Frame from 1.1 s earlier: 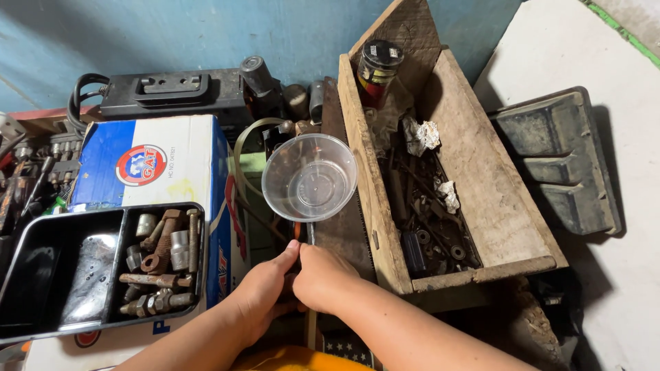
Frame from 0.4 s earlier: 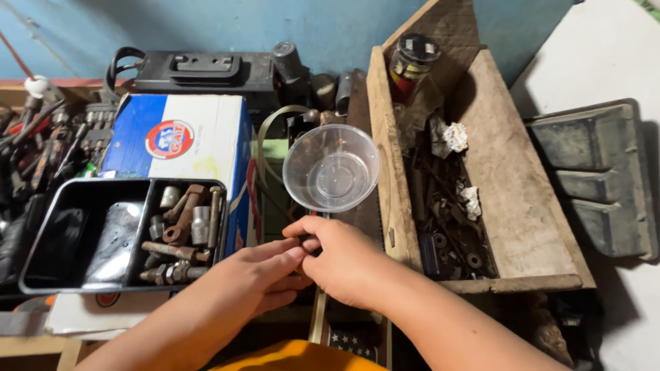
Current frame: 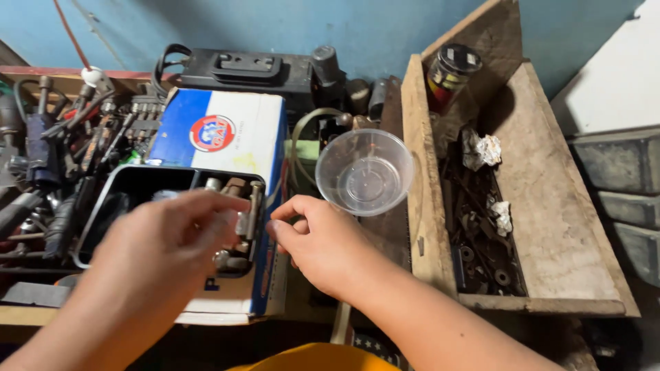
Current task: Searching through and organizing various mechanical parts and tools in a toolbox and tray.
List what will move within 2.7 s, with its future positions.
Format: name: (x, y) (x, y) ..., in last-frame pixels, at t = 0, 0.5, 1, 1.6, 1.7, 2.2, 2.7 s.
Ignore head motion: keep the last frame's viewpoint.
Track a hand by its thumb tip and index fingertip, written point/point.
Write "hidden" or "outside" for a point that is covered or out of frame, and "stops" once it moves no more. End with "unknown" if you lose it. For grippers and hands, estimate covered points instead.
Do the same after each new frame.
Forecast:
black two-compartment tray with bolts and sockets: (170, 216) (209, 220) (212, 206) (209, 169) (210, 166) (182, 181) (182, 181)
left hand: (234, 230)/(243, 219) (144, 232)/(109, 185) (137, 212)/(140, 186) (150, 181)/(152, 162) (153, 178)/(153, 161) (125, 190)/(116, 165) (123, 289)/(90, 243)
right hand: (271, 227)/(275, 225) (270, 234)/(291, 225) (278, 229)/(291, 225) (286, 176)/(300, 173) (287, 174)/(300, 168) (277, 178)/(294, 143) (56, 294)/(48, 285)

